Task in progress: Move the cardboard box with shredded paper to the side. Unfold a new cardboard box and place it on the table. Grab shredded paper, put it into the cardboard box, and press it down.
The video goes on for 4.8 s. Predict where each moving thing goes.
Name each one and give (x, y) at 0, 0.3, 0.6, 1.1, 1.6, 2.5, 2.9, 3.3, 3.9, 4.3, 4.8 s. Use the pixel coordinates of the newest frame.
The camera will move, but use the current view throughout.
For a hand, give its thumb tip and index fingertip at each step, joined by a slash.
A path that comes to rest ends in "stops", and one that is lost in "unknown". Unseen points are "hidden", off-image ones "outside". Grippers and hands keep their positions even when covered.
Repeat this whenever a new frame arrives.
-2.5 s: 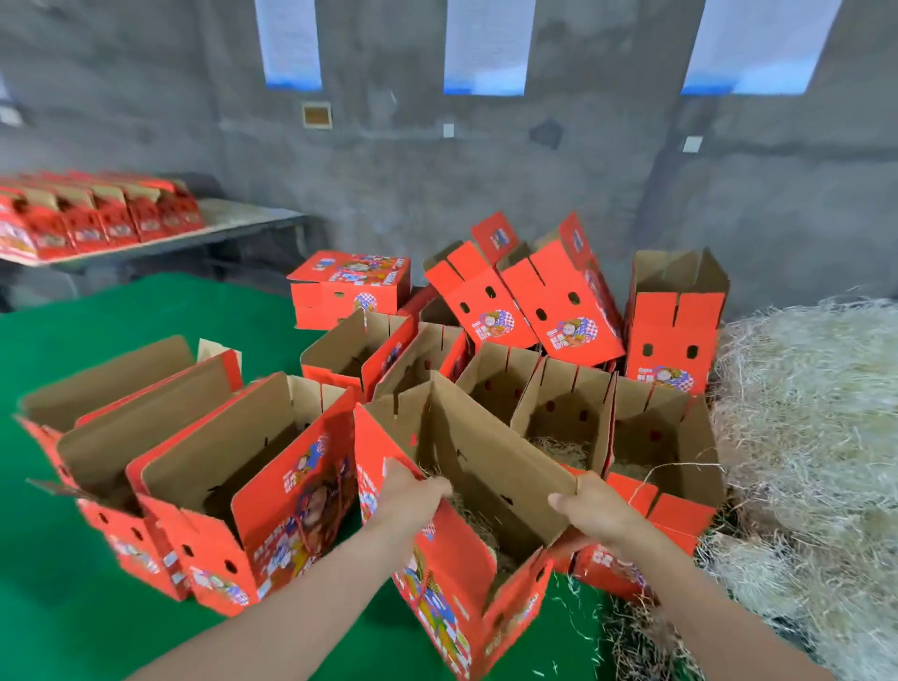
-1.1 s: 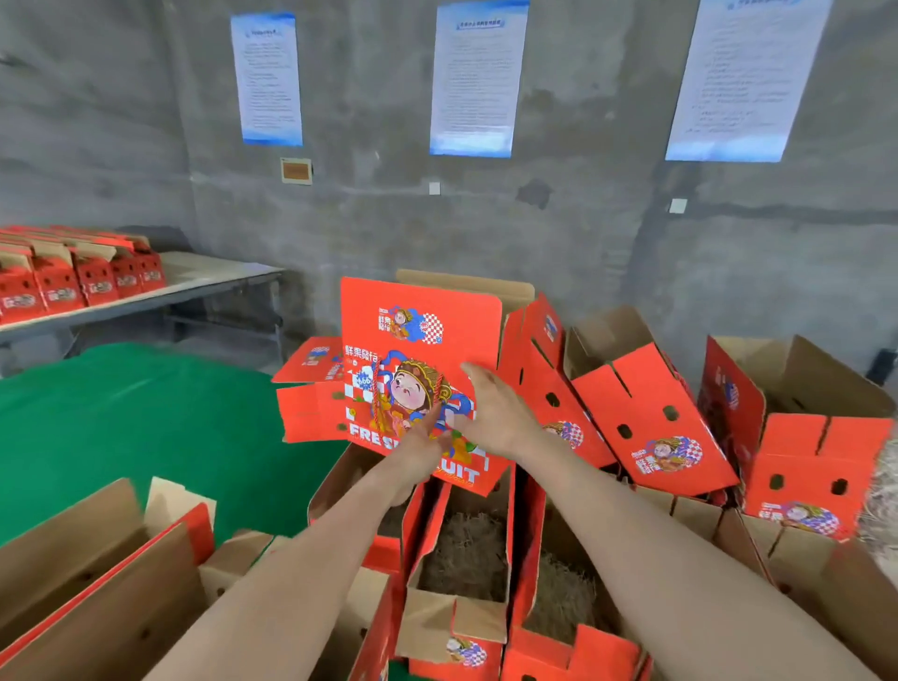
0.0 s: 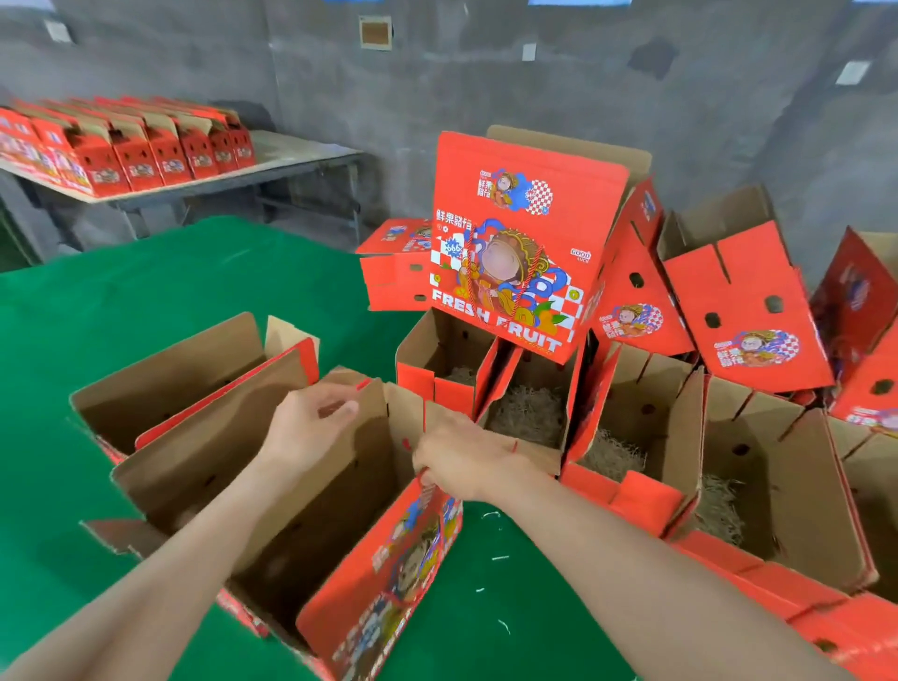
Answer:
red cardboard fruit box: (351, 534) (361, 608) outside outside outside outside hidden hidden hidden hidden hidden
left hand: (354, 404)/(359, 395) (319, 479)/(311, 438) (432, 545)/(426, 534) outside/(766, 665) outside outside outside outside outside outside outside
right hand: (425, 467)/(426, 470) (424, 549)/(436, 549) outside outside outside outside outside outside outside outside outside

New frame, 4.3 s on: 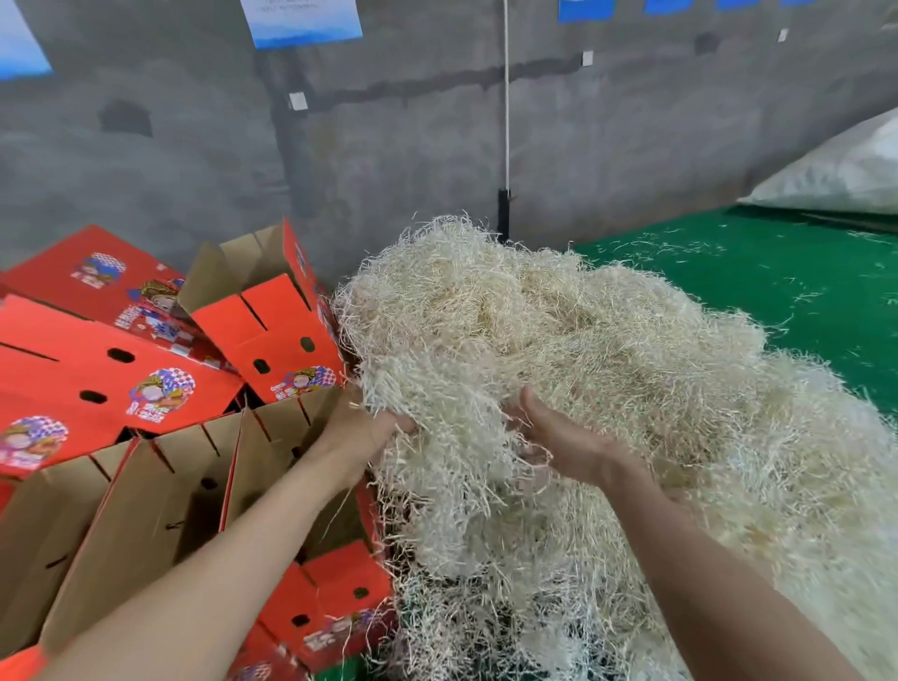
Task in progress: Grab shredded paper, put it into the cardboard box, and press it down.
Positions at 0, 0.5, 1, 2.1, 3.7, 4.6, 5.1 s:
bunch of shredded paper: (449, 449) (410, 413) (461, 483) (484, 470) (418, 352) (379, 320) outside
left hand: (407, 426)/(383, 400) (376, 406)/(346, 398) (454, 452)/(434, 384) (470, 481)/(445, 447) (351, 285)/(329, 269) (292, 279)/(282, 263) outside
right hand: (523, 381)/(488, 391) (500, 436)/(465, 491) (457, 373)/(438, 367) (501, 369)/(481, 365) (426, 528)/(423, 557) (386, 444)/(375, 444) outside

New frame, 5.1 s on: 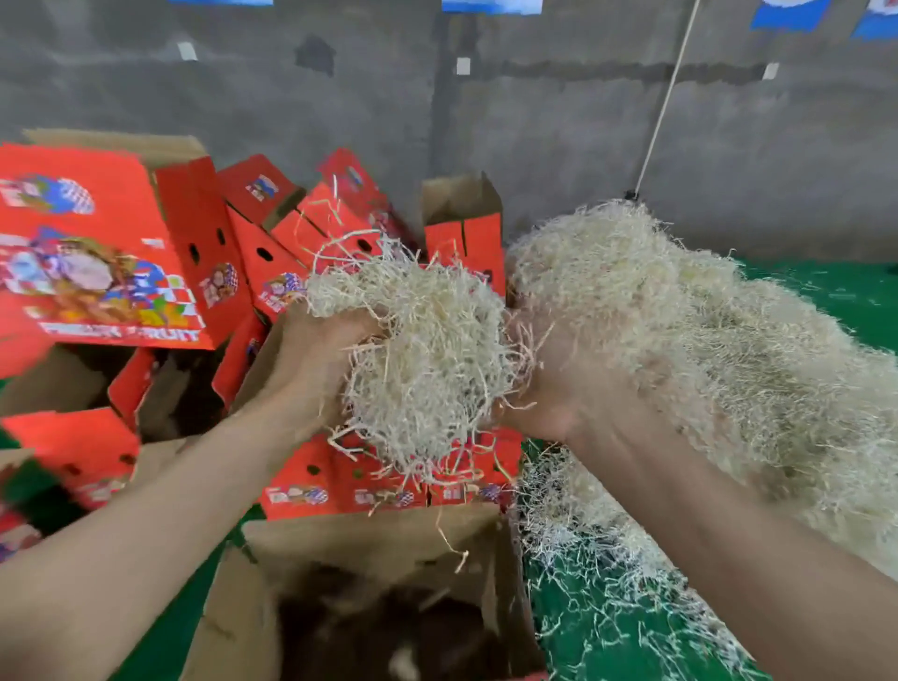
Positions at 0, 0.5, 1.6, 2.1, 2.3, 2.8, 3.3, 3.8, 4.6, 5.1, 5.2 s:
bunch of shredded paper: (421, 358) (360, 552) (379, 586) (372, 597) (370, 602) (366, 607) (354, 603) (370, 594) (376, 612) (359, 614) (360, 615)
left hand: (394, 325)/(388, 330) (333, 541)/(320, 506) (350, 589)/(350, 536) (314, 605)/(324, 577) (292, 622)/(307, 581) (291, 608)/(285, 543) (330, 580)/(326, 535) (306, 580)/(304, 532) (354, 594)/(346, 520) (319, 591)/(335, 515) (285, 587)/(300, 508)
right hand: (476, 323)/(482, 325) (398, 516)/(351, 476) (410, 549)/(395, 536) (451, 589)/(450, 585) (476, 578)/(442, 556) (483, 571)/(447, 529) (419, 654)/(404, 571) (459, 586)/(451, 537) (396, 610)/(405, 569) (432, 618)/(418, 598) (439, 603)/(432, 573)

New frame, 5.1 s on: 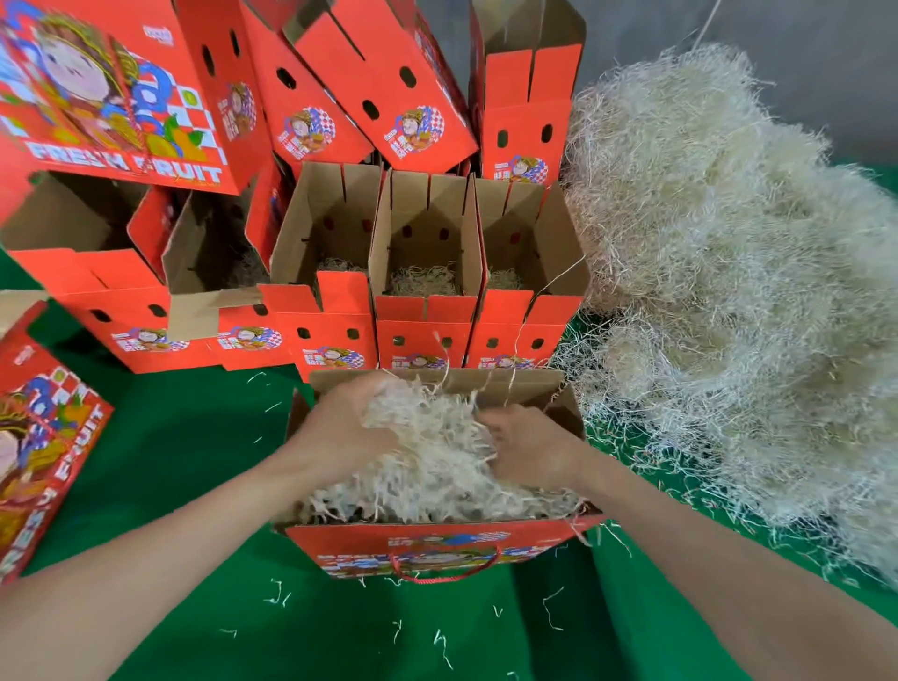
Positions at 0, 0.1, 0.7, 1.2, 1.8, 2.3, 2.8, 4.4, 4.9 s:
bunch of shredded paper: (432, 456) (431, 457) (445, 447) (447, 457) (446, 450) (454, 478) (432, 508) (441, 507) (427, 511)
left hand: (396, 434)/(405, 369) (362, 429)/(368, 361) (360, 432)/(367, 371) (415, 412)/(404, 366) (412, 432)/(400, 370) (432, 481)/(425, 443) (402, 502)/(387, 498) (403, 529)/(400, 504) (366, 521)/(363, 521)
right hand: (500, 464)/(483, 447) (503, 453)/(493, 428) (516, 434)/(515, 377) (455, 451)/(457, 425) (495, 430)/(470, 391) (490, 475)/(463, 432) (448, 490)/(457, 489) (462, 472)/(455, 479) (438, 519)/(401, 496)

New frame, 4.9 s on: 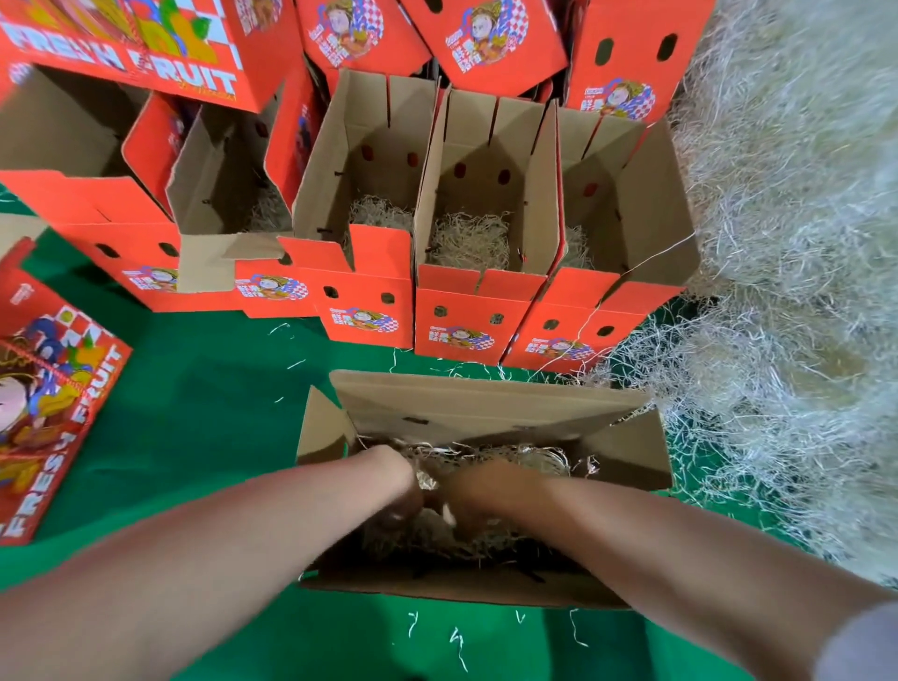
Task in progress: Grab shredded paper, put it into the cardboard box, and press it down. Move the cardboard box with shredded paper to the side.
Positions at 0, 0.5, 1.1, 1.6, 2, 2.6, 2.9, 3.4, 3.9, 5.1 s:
red cardboard fruit box: (480, 491) (480, 491) (480, 491) (480, 491) (480, 491) (480, 491) (480, 491) (480, 491) (480, 491) (367, 428)
bunch of shredded paper: (456, 513) (465, 518) (473, 513) (480, 509) (459, 525) (448, 514) (455, 507) (462, 509) (462, 510) (381, 453)
left hand: (389, 517)/(385, 512) (395, 515)/(388, 518) (420, 512)/(425, 505) (429, 522)/(494, 511) (464, 474)/(467, 484) (387, 508)/(386, 499) (380, 534)/(370, 528) (404, 500)/(430, 468) (456, 452)/(449, 451) (297, 435)/(244, 387)
right hand: (468, 526)/(429, 488) (484, 514)/(437, 505) (555, 530)/(514, 524) (554, 554)/(536, 536) (505, 504)/(484, 486) (493, 491)/(476, 479) (542, 543)/(522, 532) (523, 509)/(485, 495) (520, 445)/(494, 421) (479, 385)/(478, 376)

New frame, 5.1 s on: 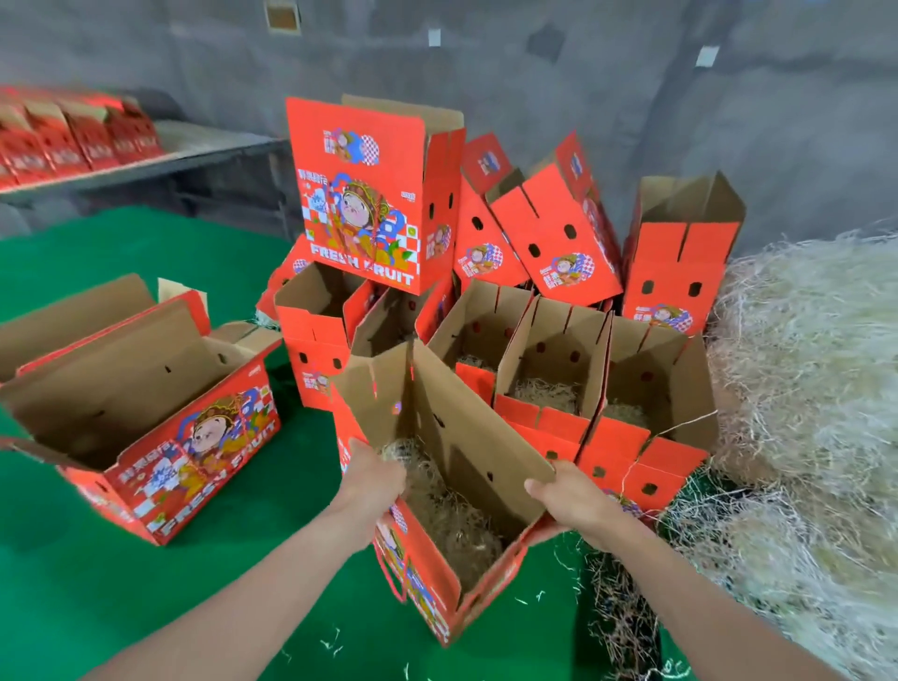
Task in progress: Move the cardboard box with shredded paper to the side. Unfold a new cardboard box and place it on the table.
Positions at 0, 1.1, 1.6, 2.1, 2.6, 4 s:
red cardboard fruit box: (438, 491) (516, 241) (470, 256) (486, 263) stops
red cardboard fruit box: (154, 421) (154, 421) (154, 421) (154, 421) (179, 424) (459, 543)
left hand: (397, 471)/(372, 438) (468, 208)/(442, 192) (477, 254)/(466, 228) (220, 314)/(235, 313) (46, 355)/(61, 350) (430, 431)/(438, 430)
right hand: (524, 482)/(525, 480) (582, 215)/(572, 225) (492, 284)/(492, 251) (316, 319)/(299, 318) (226, 382)/(215, 383) (504, 606)/(525, 606)

